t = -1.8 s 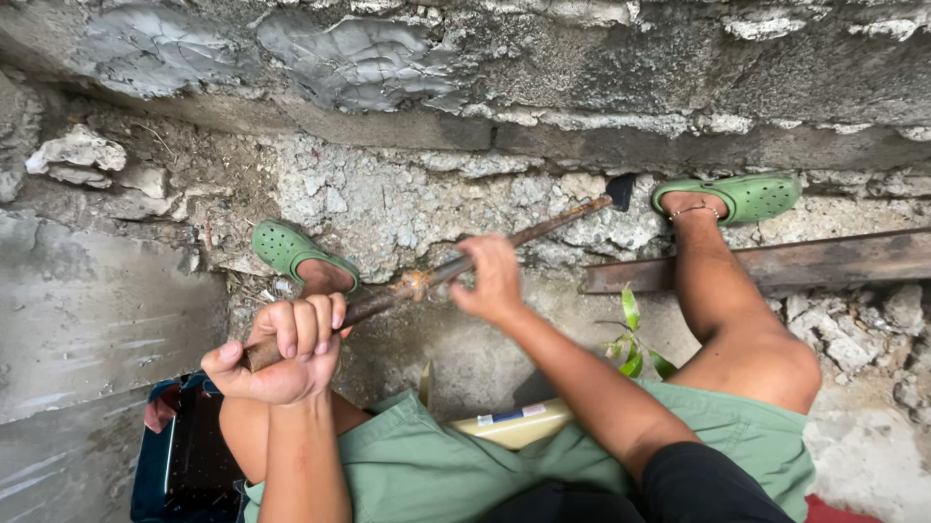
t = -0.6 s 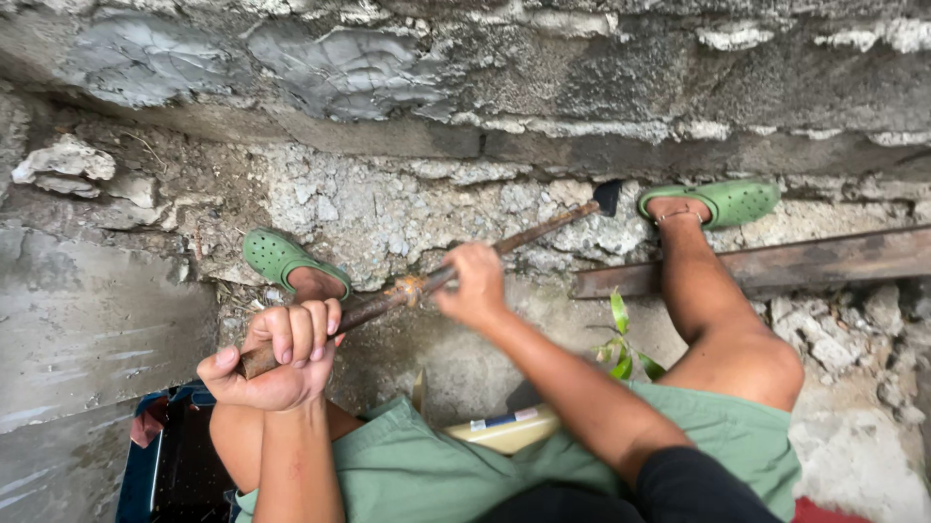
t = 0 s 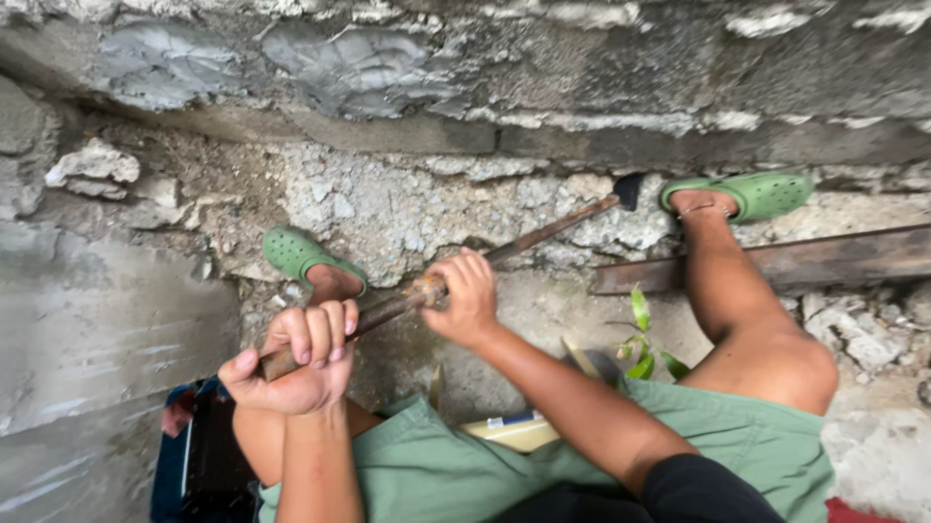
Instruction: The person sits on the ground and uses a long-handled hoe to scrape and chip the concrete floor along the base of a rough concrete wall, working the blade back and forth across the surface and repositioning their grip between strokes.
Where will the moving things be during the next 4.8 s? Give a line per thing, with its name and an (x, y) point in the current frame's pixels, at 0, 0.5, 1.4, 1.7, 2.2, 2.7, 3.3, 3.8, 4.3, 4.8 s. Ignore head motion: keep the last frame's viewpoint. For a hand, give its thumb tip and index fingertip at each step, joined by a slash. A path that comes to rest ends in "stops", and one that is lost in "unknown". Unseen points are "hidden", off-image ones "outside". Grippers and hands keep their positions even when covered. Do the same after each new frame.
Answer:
left hand: (243, 357)/(298, 364) (247, 364)/(304, 370) (184, 318)/(271, 357) (186, 330)/(278, 367) (185, 336)/(285, 372) (186, 348)/(289, 374) (188, 343)/(289, 375) (196, 343)/(297, 372) (205, 369)/(298, 365) (202, 356)/(302, 360)
right hand: (431, 301)/(438, 276) (439, 301)/(444, 271) (434, 303)/(432, 267) (467, 283)/(478, 239) (464, 300)/(459, 248) (438, 296)/(439, 279) (456, 283)/(461, 267) (449, 303)/(439, 269) (425, 291)/(438, 283) (424, 277)/(437, 279)

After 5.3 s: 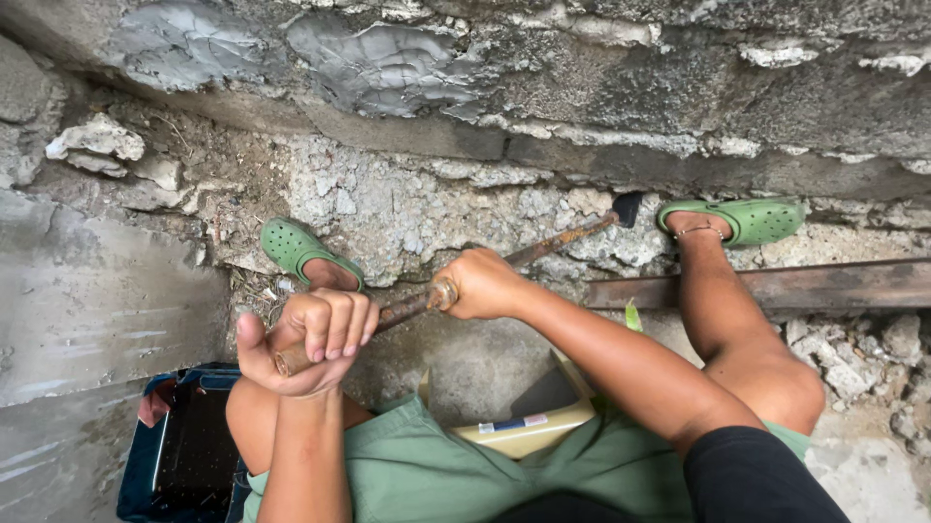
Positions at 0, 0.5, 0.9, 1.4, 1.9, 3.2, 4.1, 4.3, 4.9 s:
left hand: (233, 319)/(312, 357) (205, 305)/(290, 339) (214, 298)/(304, 346) (225, 301)/(302, 341) (207, 309)/(296, 339) (220, 303)/(308, 344) (214, 299)/(304, 343) (273, 359)/(324, 381) (217, 312)/(312, 353)
right hand: (447, 301)/(449, 300) (417, 277)/(436, 281) (435, 285)/(439, 283) (422, 282)/(443, 282) (425, 270)/(435, 275) (432, 284)/(445, 282) (425, 286)/(443, 282) (458, 324)/(464, 311) (487, 272)/(454, 229)

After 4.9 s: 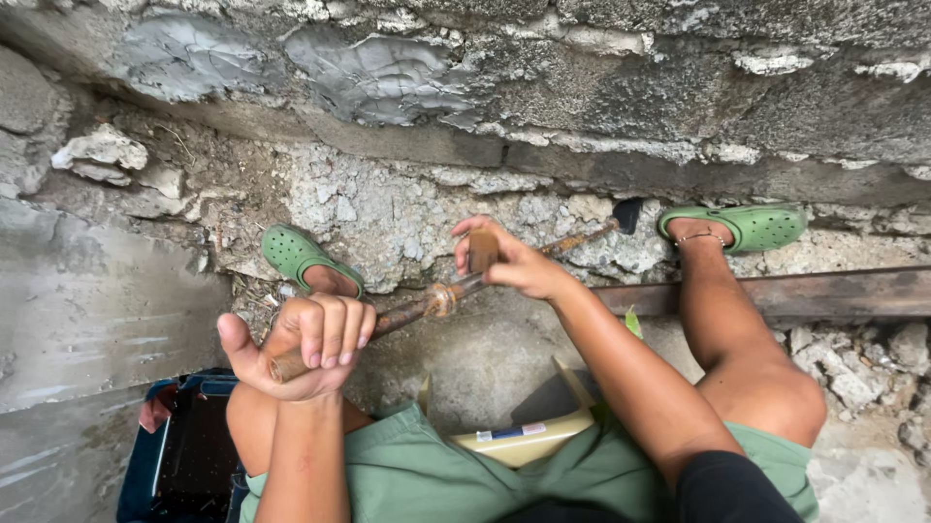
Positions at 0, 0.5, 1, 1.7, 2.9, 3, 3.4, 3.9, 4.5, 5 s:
rusty long-handled hoe with black blade: (464, 288) (461, 284) (456, 284) (457, 282) (461, 285) (463, 286) (462, 281) (465, 278) (451, 274) (452, 274)
small dark piece of sandpaper: (482, 251) (502, 267) (466, 276) (462, 282) (463, 290) (460, 290) (460, 289) (460, 288) (460, 287) (461, 280)
left hand: (213, 320)/(307, 362) (201, 319)/(298, 360) (198, 315)/(293, 355) (202, 315)/(297, 354) (203, 318)/(301, 351) (203, 320)/(303, 353) (191, 352)/(309, 347) (229, 308)/(300, 361) (223, 305)/(294, 338) (233, 301)/(300, 335)
right hand: (485, 279)/(451, 236) (502, 252)/(488, 246) (469, 315)/(469, 287) (467, 300)/(445, 258) (460, 318)/(431, 271) (455, 315)/(438, 272) (438, 303)/(443, 294) (435, 286)/(444, 282) (453, 311)/(433, 256) (443, 301)/(432, 265)

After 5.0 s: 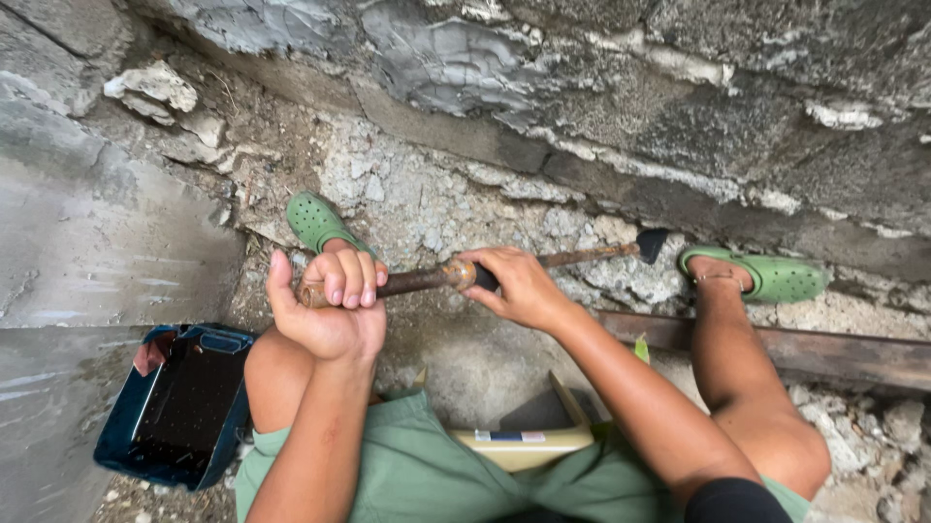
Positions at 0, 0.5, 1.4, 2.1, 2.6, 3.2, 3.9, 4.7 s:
rusty long-handled hoe with black blade: (482, 269) (483, 270) (501, 280) (503, 280) (497, 280) stops
left hand: (268, 255)/(327, 301) (274, 260)/(325, 304) (333, 312)/(344, 334) (343, 296)/(345, 331) (319, 279)/(341, 329) (310, 283)/(335, 327) (317, 306)/(334, 335) (303, 325)/(321, 336)
right hand: (465, 294)/(460, 257) (446, 290)/(456, 273) (473, 298)/(478, 292) (477, 299)/(481, 294) (459, 269)/(471, 275) (454, 269)/(466, 278) (455, 275)/(470, 281) (471, 301)/(467, 295)

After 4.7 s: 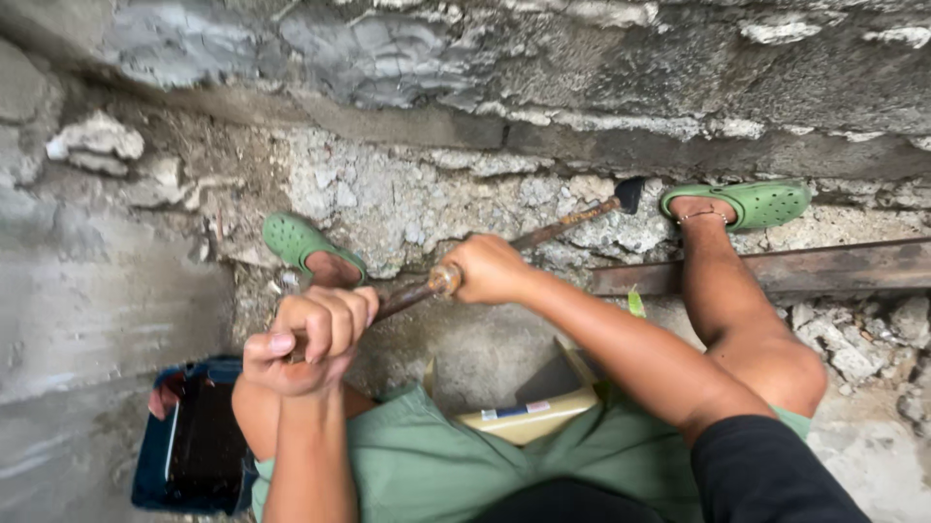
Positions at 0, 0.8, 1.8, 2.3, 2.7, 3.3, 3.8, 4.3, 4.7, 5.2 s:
left hand: (279, 349)/(305, 355) (282, 336)/(301, 355) (269, 322)/(310, 352) (275, 318)/(315, 349) (278, 314)/(315, 346) (280, 316)/(317, 343) (293, 321)/(321, 347) (317, 357)/(332, 371) (276, 316)/(308, 343) (285, 318)/(318, 343)
right hand: (457, 289)/(451, 284) (459, 292)/(456, 282) (450, 293)/(451, 254) (471, 280)/(451, 250) (470, 276)/(458, 246) (472, 277)/(452, 256) (467, 283)/(465, 277) (469, 296)/(479, 286) (431, 271)/(445, 260) (463, 276)/(461, 274)

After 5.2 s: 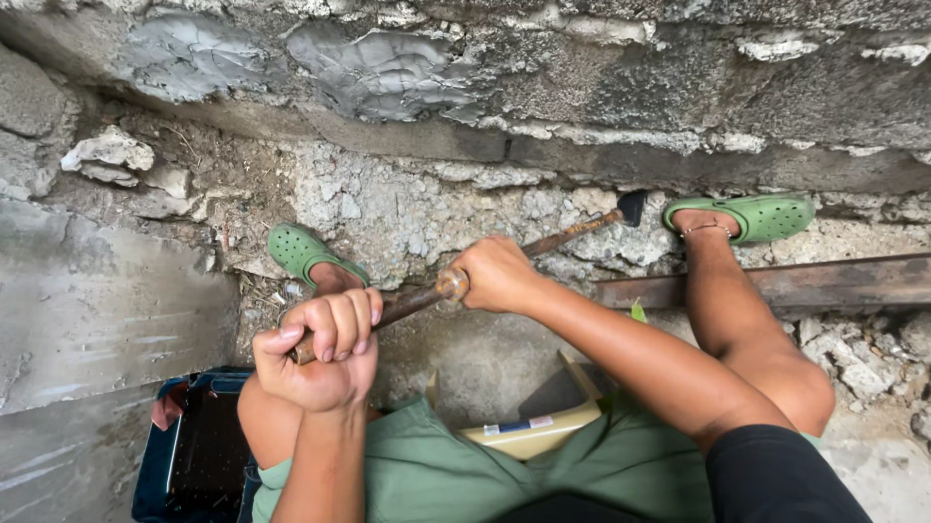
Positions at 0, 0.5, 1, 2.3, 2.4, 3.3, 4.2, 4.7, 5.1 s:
rusty long-handled hoe with black blade: (473, 276) (477, 278) (477, 278) (469, 265) (470, 263) (495, 287) (506, 301) (462, 271) (483, 285)
left hand: (286, 329)/(317, 354) (294, 332)/(325, 356) (301, 344)/(321, 361) (276, 301)/(308, 326) (277, 306)/(308, 332) (354, 384)/(355, 395) (370, 429)/(365, 422) (265, 320)/(297, 341) (316, 378)/(327, 384)
right hand: (465, 288)/(462, 286) (466, 304)/(437, 272) (466, 298)/(473, 290) (430, 246)/(428, 215) (428, 262)/(426, 230) (486, 304)/(466, 291) (504, 327)/(488, 335) (433, 274)/(424, 256) (474, 311)/(462, 315)

